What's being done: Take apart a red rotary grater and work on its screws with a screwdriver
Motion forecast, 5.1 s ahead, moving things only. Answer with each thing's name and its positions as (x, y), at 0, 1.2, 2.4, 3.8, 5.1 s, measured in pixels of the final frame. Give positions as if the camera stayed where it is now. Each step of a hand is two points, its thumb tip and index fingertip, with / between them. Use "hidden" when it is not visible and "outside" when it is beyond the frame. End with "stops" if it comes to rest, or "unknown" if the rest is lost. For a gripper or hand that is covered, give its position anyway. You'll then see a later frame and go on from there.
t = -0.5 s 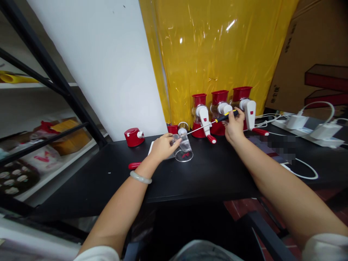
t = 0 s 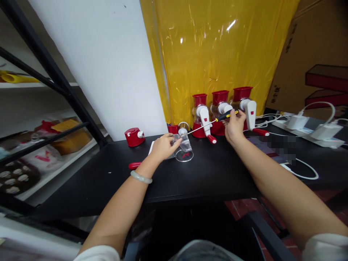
right hand: (232, 110)/(236, 111) (229, 111)/(237, 106) (230, 109)/(237, 104) unknown

